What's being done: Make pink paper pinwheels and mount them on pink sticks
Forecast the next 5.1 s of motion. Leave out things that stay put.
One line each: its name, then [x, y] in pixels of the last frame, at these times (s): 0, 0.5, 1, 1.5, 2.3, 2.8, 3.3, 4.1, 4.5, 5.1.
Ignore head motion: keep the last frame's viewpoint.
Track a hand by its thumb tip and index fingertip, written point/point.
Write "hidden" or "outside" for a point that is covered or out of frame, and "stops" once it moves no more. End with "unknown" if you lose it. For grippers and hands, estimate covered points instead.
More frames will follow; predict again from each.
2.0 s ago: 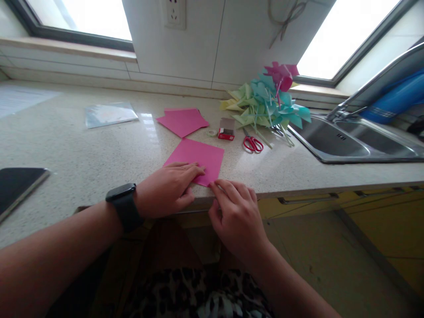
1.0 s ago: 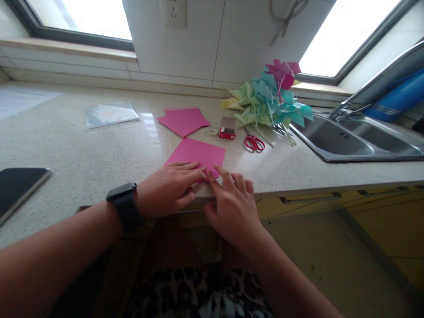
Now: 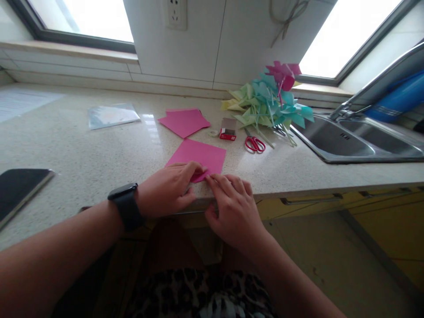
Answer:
left hand: [193, 189]/[206, 175] [194, 190]/[208, 169] [193, 189]/[207, 170] [193, 189]/[206, 170] [193, 189]/[206, 171] [193, 189]/[207, 171] [193, 189]/[208, 172] [194, 192]/[210, 184] [194, 193]/[208, 185] [194, 190]/[206, 179]
right hand: [212, 203]/[207, 177] [209, 205]/[205, 174] [214, 201]/[210, 179] [218, 202]/[213, 189] [223, 203]/[213, 190] [222, 201]/[212, 187] [220, 200]/[210, 183] [215, 201]/[208, 174] [217, 202]/[208, 173] [218, 204]/[208, 181]

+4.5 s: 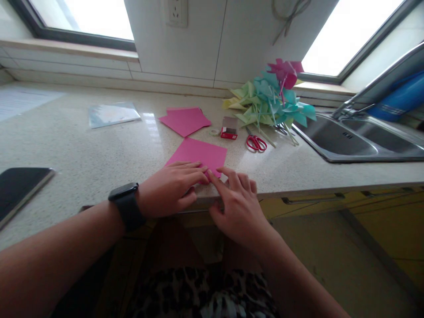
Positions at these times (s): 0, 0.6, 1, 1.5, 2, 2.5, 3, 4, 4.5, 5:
pink square paper sheet: [198, 159] [198, 159] [198, 158] [199, 159] [201, 158] [206, 159] [208, 158] [207, 157] [212, 161] [214, 161]
left hand: [195, 192]/[209, 184] [195, 189]/[207, 178] [194, 189]/[207, 173] [193, 189]/[205, 175] [201, 185]/[203, 181] [202, 185]/[203, 185] [201, 184]/[204, 183] [200, 186]/[203, 177] [200, 186]/[206, 183] [209, 198]/[215, 186]
right hand: [218, 201]/[209, 172] [219, 203]/[209, 180] [215, 205]/[208, 175] [209, 205]/[206, 171] [208, 203]/[207, 174] [224, 198]/[212, 180] [224, 197]/[213, 179] [221, 198]/[215, 173] [224, 204]/[215, 180] [225, 203]/[215, 181]

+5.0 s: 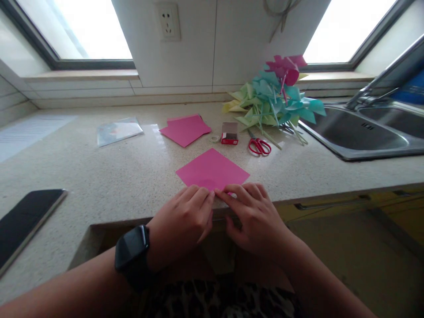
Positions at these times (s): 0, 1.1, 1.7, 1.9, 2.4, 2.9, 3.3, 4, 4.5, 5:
left hand: [209, 211]/[216, 198] [214, 212]/[218, 192] [215, 212]/[220, 190] [216, 211]/[221, 190] [216, 213]/[224, 187] stops
right hand: [228, 215]/[215, 192] [232, 208]/[221, 191] [235, 207]/[226, 192] [236, 208]/[225, 191] [256, 239]/[240, 227] [236, 288]/[219, 280] [251, 240]/[235, 231] [235, 208]/[226, 188] [234, 208]/[226, 185] [233, 209]/[225, 182]

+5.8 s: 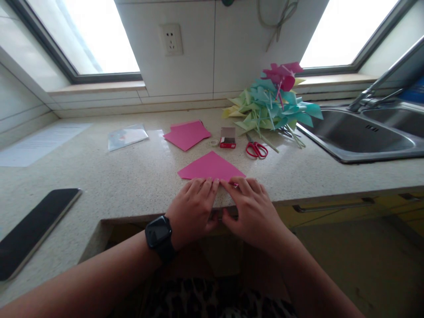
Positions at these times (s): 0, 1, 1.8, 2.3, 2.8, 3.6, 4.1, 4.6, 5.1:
left hand: [218, 212]/[219, 184] [211, 210]/[218, 194] [212, 209]/[218, 191] [212, 210]/[218, 191] [213, 211]/[218, 188] [212, 210]/[219, 187] [214, 211]/[218, 186] [214, 212]/[218, 188] [212, 212]/[218, 190]
right hand: [227, 209]/[221, 183] [232, 214]/[225, 195] [234, 208]/[225, 190] [233, 210]/[225, 192] [232, 208]/[225, 188] [231, 208]/[224, 185] [229, 210]/[225, 183] [219, 216]/[216, 186] [219, 210]/[215, 184]

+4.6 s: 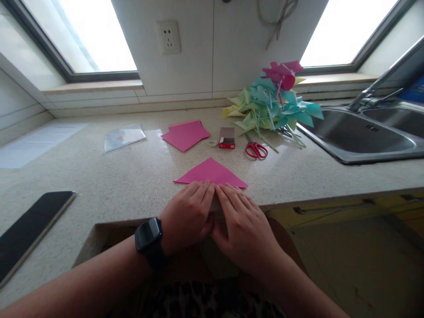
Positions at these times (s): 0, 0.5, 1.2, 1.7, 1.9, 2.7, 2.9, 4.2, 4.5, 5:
right hand: [217, 219]/[214, 188] [217, 213]/[213, 186] [218, 209]/[213, 187] [216, 204]/[214, 183] [215, 201]/[214, 181] [216, 198]/[215, 181] [214, 197]/[215, 179] [220, 213]/[216, 190] stops

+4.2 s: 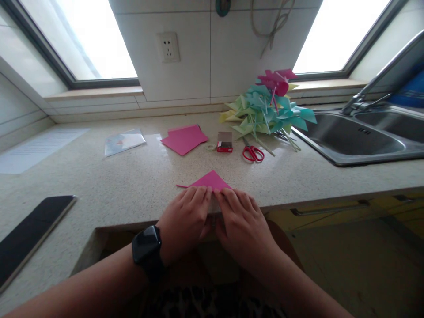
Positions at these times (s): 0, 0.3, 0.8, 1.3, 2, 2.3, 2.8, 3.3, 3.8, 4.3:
pink square paper sheet: [212, 183] [212, 182] [212, 180] [212, 179] [213, 178] [213, 178] [213, 176] [214, 175] stops
left hand: [208, 217]/[212, 194] [210, 218]/[216, 192] [214, 221]/[217, 192] [211, 219]/[218, 189] [210, 218]/[215, 187] [209, 216]/[215, 185] [212, 219]/[216, 185] [217, 213]/[218, 180] [221, 211]/[216, 177] [208, 183]/[215, 175]
right hand: [219, 216]/[215, 193] [219, 214]/[216, 193] [220, 218]/[216, 194] [217, 216]/[217, 188] [218, 216]/[216, 187] [216, 215]/[217, 186] [211, 215]/[216, 182] [206, 206]/[217, 178] [206, 198]/[218, 171] [209, 190]/[218, 167]

